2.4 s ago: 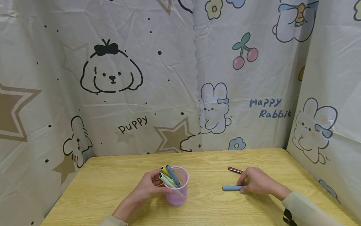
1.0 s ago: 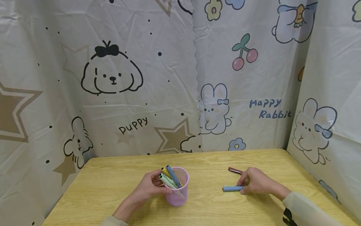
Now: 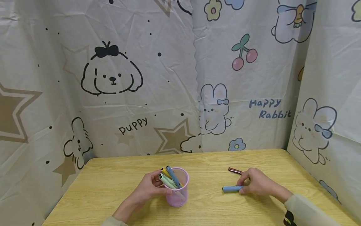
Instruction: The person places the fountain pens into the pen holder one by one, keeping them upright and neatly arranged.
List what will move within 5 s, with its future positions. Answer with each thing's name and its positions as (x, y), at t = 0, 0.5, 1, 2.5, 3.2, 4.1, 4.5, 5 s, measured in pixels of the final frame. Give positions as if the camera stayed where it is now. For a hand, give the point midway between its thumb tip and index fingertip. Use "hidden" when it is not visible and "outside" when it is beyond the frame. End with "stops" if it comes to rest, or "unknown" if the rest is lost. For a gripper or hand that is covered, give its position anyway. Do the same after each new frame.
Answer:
light blue fountain pen: (241, 188) (239, 187) (236, 186) (224, 182) (218, 181) (208, 177) (203, 175) (197, 171)
right hand: (236, 189) (234, 187) (231, 186) (222, 181) (215, 179) (206, 176) (201, 175) (196, 170)

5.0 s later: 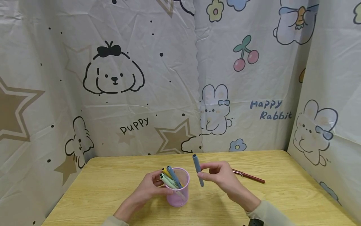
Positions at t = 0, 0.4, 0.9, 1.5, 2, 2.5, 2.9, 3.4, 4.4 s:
light blue fountain pen: (199, 171) (194, 166) (187, 163) (181, 166) (179, 170) (180, 171) (179, 173) (179, 175) (173, 188)
right hand: (197, 171) (192, 166) (185, 164) (179, 165) (178, 169) (179, 171) (178, 172) (177, 174) (204, 177)

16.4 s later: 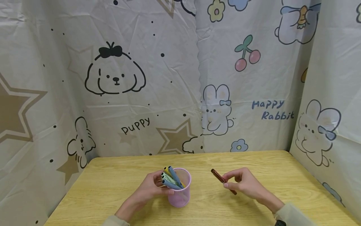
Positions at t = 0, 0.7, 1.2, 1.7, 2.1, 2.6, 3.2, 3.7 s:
dark red fountain pen: (224, 181) (220, 182) (216, 181) (211, 180) (206, 177) (200, 174) (191, 167) (188, 163)
right hand: (221, 180) (218, 180) (213, 179) (208, 178) (204, 176) (198, 172) (188, 166) (185, 163)

